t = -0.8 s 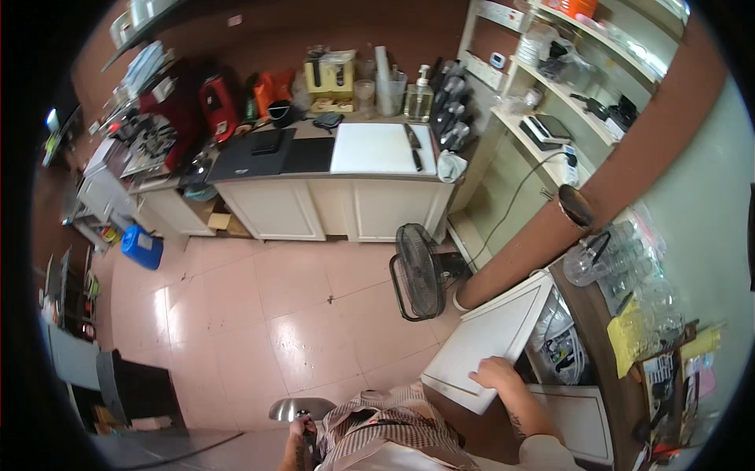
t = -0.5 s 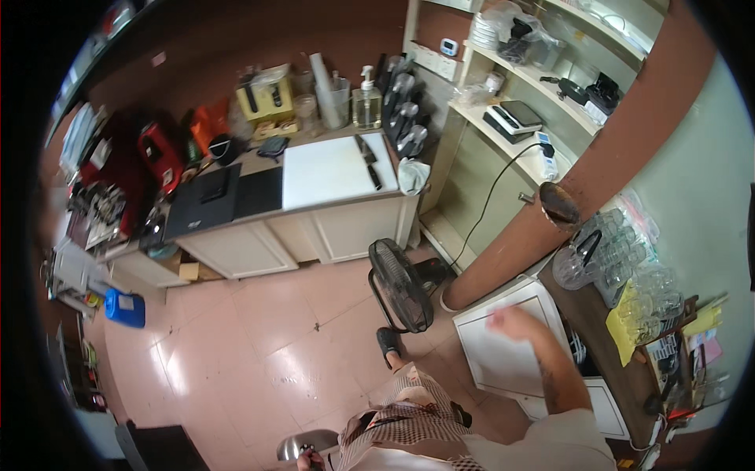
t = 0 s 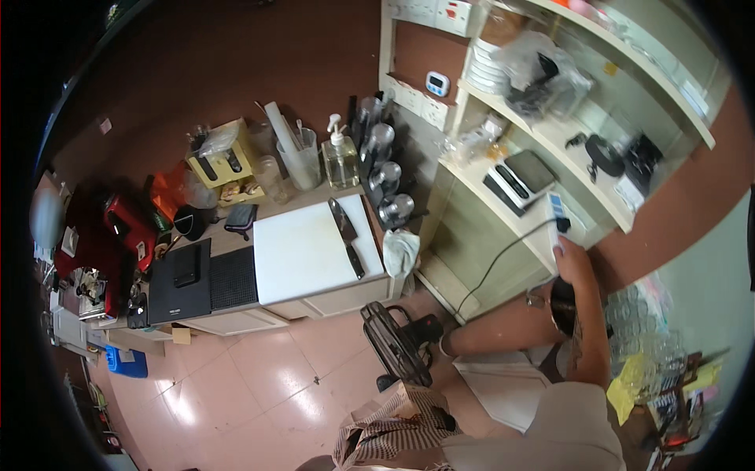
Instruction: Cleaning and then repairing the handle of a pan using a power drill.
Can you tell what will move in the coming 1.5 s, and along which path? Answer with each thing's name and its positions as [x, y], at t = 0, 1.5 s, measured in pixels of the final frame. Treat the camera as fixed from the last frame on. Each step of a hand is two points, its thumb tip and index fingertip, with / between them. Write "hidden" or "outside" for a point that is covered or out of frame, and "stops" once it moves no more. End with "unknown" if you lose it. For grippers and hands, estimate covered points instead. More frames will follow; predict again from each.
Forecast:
stainless steel pan with black handle: [316, 464] outside
left hand: [282, 439]/[284, 444] outside
right hand: [558, 249]/[563, 239] [243, 347]/[248, 343]

